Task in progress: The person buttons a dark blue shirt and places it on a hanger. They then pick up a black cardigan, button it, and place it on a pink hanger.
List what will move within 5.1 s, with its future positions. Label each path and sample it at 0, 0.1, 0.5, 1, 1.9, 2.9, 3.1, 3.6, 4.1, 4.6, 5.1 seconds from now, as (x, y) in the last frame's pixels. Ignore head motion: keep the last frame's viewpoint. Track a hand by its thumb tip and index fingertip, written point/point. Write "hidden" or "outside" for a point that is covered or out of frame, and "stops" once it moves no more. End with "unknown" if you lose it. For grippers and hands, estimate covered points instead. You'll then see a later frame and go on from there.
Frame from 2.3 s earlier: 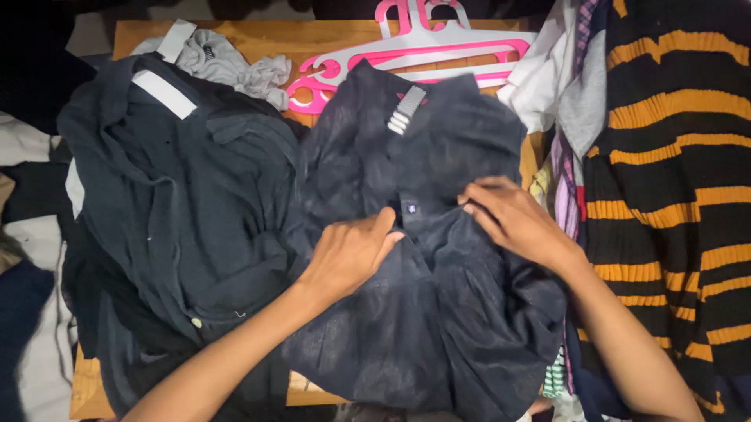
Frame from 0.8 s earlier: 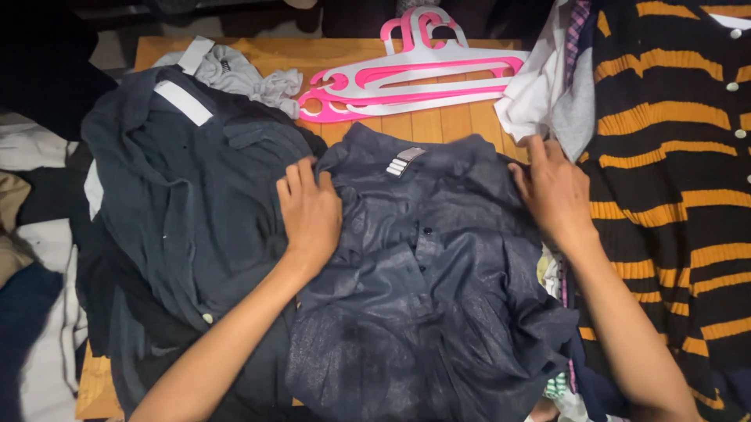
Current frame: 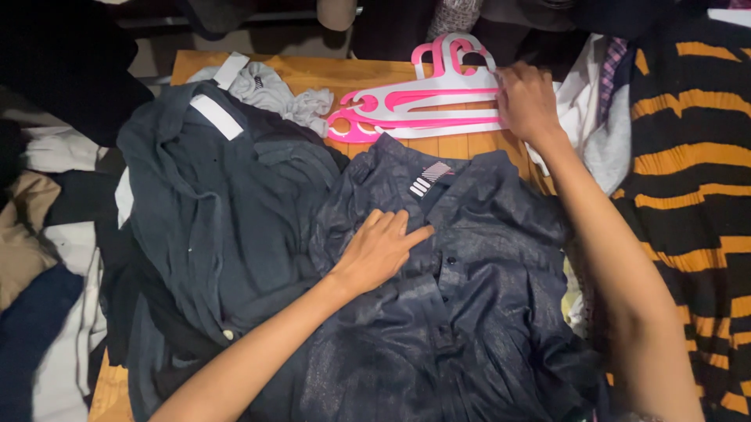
dark blue button-up shirt: (452, 281) (448, 280) (450, 279) (448, 293) (449, 301) (460, 310) (463, 308) (463, 305) (461, 310) (460, 305) (458, 303)
white plastic hanger: (446, 88) (446, 85) (446, 87) (447, 112) (522, 147) (481, 185) (488, 173) (499, 168) (480, 178) (468, 179) (443, 146)
left hand: (401, 242)/(430, 227) (405, 249)/(421, 232) (405, 249)/(418, 230) (403, 247)/(421, 227) (381, 214)/(375, 212) (443, 270)/(446, 253) (424, 244)/(417, 224) (321, 212)/(345, 191) (305, 183)/(324, 184) (375, 197)/(364, 186) (355, 183)/(356, 172)
right hand: (502, 91)/(496, 72) (501, 89)/(493, 71) (487, 87)/(484, 70) (478, 121)/(483, 98) (557, 170)/(574, 147) (501, 196)/(507, 171) (508, 185)/(522, 160) (518, 178)/(536, 159) (506, 188)/(520, 169) (502, 185)/(520, 164) (448, 240)/(436, 228)

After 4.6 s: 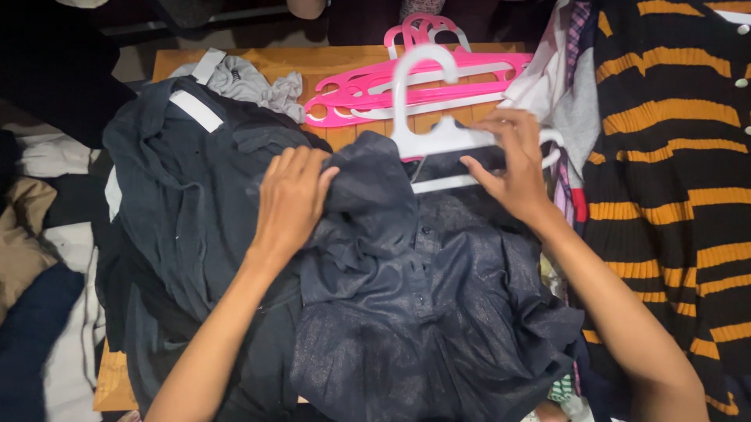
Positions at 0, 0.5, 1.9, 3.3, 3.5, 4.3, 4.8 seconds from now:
dark blue button-up shirt: (428, 270) (426, 267) (428, 263) (430, 249) (428, 252) (430, 251) (424, 248)
white plastic hanger: (427, 147) (399, 116) (391, 140) (378, 97) stops
left hand: (339, 170)/(328, 161) (317, 157)/(317, 147) (309, 156)/(293, 148) (410, 214)/(404, 202) (412, 260)/(420, 248) (432, 291)/(445, 279) (412, 306)/(411, 290)
right hand: (462, 151)/(476, 128) (415, 209)/(403, 199) (564, 120)/(554, 107) (455, 260)/(436, 236) (454, 256)/(434, 226) (444, 268)/(439, 265) (428, 197)/(417, 186)

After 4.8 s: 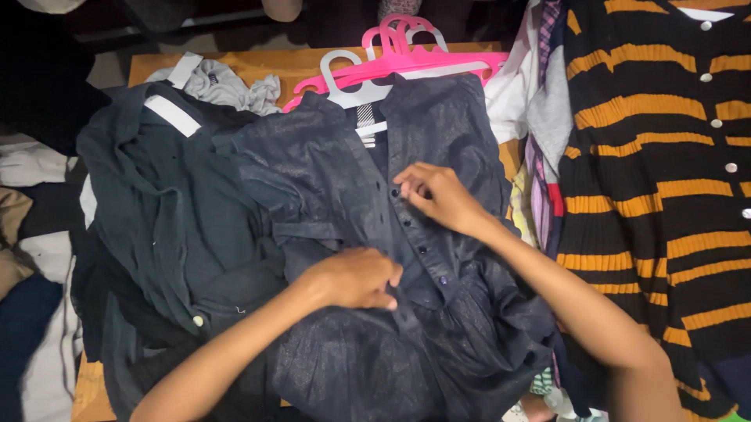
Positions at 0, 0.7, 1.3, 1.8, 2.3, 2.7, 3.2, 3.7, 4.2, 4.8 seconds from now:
dark blue button-up shirt: (405, 246) (404, 234) (402, 230) stops
left hand: (393, 304)/(393, 288) (373, 173)/(372, 176) (383, 177)/(386, 173) (384, 177)/(381, 176) (382, 180)/(386, 171) (384, 182)/(389, 175) (384, 182)/(390, 178) (380, 176)/(385, 170) (376, 189)/(382, 176) (380, 195)/(386, 179)
right hand: (408, 195)/(396, 185) (393, 190)/(395, 181) (393, 186)/(389, 176) (392, 187)/(388, 174) (393, 179)/(389, 175) (391, 188)/(390, 176) (394, 185)/(389, 180) (396, 171)/(390, 176) (396, 180)/(381, 153) (395, 184)/(390, 172)

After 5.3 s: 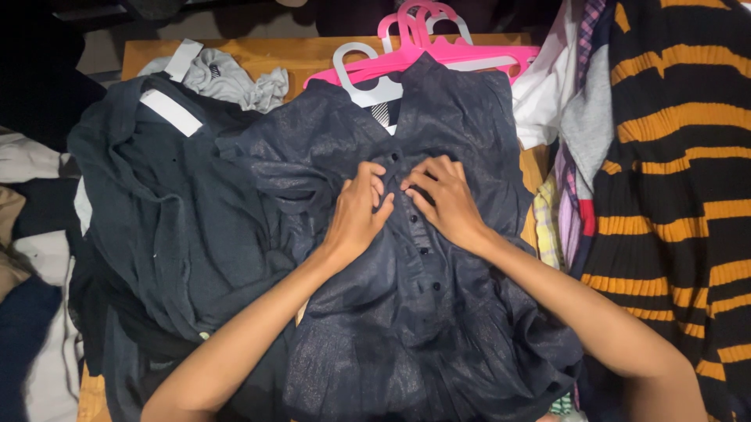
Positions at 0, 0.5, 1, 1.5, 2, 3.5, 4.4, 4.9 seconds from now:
left hand: (391, 198)/(383, 176) (397, 195)/(395, 190) (399, 190)/(399, 185) (402, 198)/(407, 188) (409, 206)/(408, 190) (402, 201)/(401, 196) (401, 198)/(402, 193) (415, 214)/(425, 206)
right hand: (408, 194)/(404, 191) (403, 194)/(407, 185) (404, 192)/(405, 182) (411, 193)/(408, 183) (412, 198)/(413, 183) (408, 205)/(413, 193) (409, 197)/(409, 192) (422, 214)/(396, 168)

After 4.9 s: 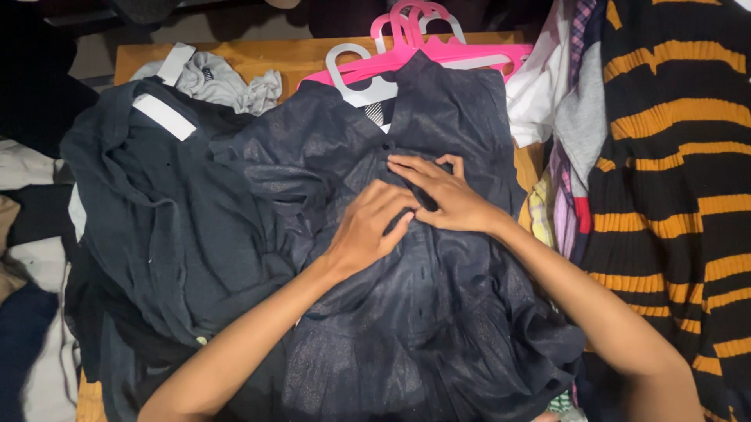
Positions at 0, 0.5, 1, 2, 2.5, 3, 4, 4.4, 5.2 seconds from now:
left hand: (410, 214)/(420, 205) (396, 211)/(402, 206) (391, 203)/(393, 205) (397, 200)/(399, 192) (401, 200)/(401, 194) (402, 203)/(405, 194) (403, 208)/(407, 196) (401, 206)/(400, 198) (405, 246)/(412, 236)
right hand: (417, 213)/(391, 168) (410, 208)/(396, 166) (405, 218)/(412, 206) (405, 207)/(410, 203) (407, 203)/(408, 196) (408, 205)/(408, 187) (406, 202)/(405, 179) (408, 201)/(407, 183) (415, 236)/(409, 206)

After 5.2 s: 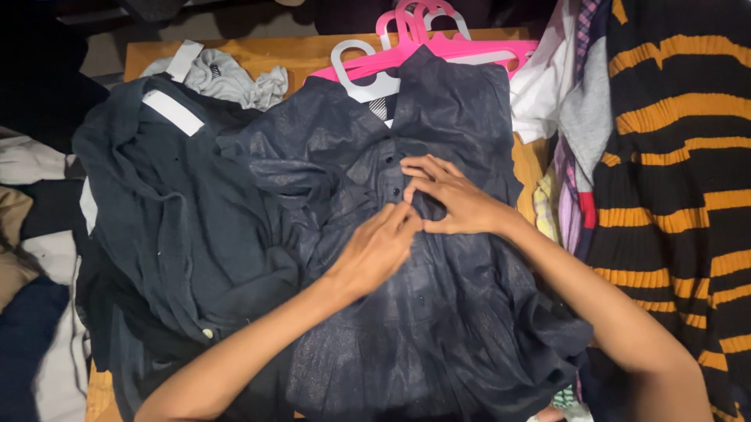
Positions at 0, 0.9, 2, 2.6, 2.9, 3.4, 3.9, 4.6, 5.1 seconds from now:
left hand: (410, 240)/(416, 230) (397, 222)/(399, 222) (404, 217)/(400, 211) (407, 221)/(405, 216) (407, 222)/(404, 217) (409, 223)/(404, 219) (410, 222)/(406, 217) (412, 226)/(409, 223) (410, 252)/(417, 246)
right hand: (419, 230)/(413, 201) (419, 233)/(413, 218) (413, 227)/(412, 214) (412, 225)/(417, 215) (413, 225)/(418, 216) (408, 228)/(418, 219) (411, 224)/(416, 217) (410, 217)/(417, 205) (417, 201)/(411, 193)

